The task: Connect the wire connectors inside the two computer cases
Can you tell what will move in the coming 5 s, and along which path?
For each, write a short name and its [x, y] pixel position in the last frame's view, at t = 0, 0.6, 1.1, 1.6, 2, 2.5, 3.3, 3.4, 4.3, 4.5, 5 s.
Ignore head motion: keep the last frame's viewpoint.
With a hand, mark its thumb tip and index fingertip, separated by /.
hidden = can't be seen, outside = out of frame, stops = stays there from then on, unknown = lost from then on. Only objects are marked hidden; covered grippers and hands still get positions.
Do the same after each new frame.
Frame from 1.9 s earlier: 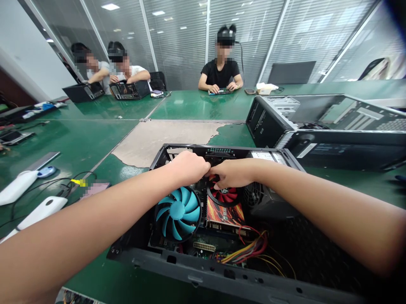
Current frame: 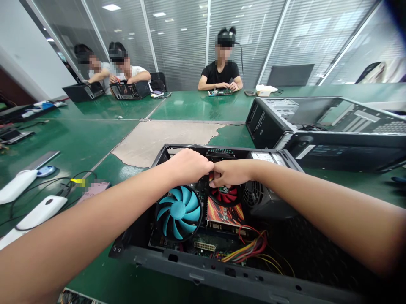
right hand: [211, 187]/[217, 188] [211, 185]/[217, 187] [211, 187]/[209, 183] [211, 187]/[210, 183] [211, 187]/[210, 183] [211, 186]/[215, 186] [213, 187]/[207, 180] [213, 188]/[207, 179] [213, 188]/[216, 185] [212, 188]/[215, 184] [213, 188]/[213, 183]

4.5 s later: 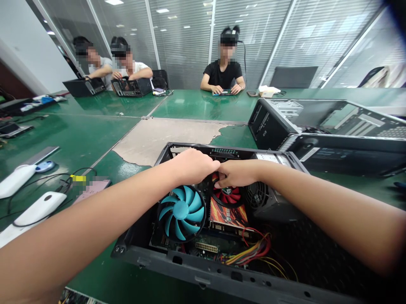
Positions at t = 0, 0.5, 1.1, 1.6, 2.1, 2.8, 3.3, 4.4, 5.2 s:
right hand: [216, 188]/[218, 185] [217, 188]/[216, 184] [217, 188]/[211, 180] [217, 187]/[213, 180] [213, 183]/[216, 185] [216, 183]/[222, 187] [214, 181]/[220, 186] [216, 179]/[213, 185] [215, 176]/[215, 183]

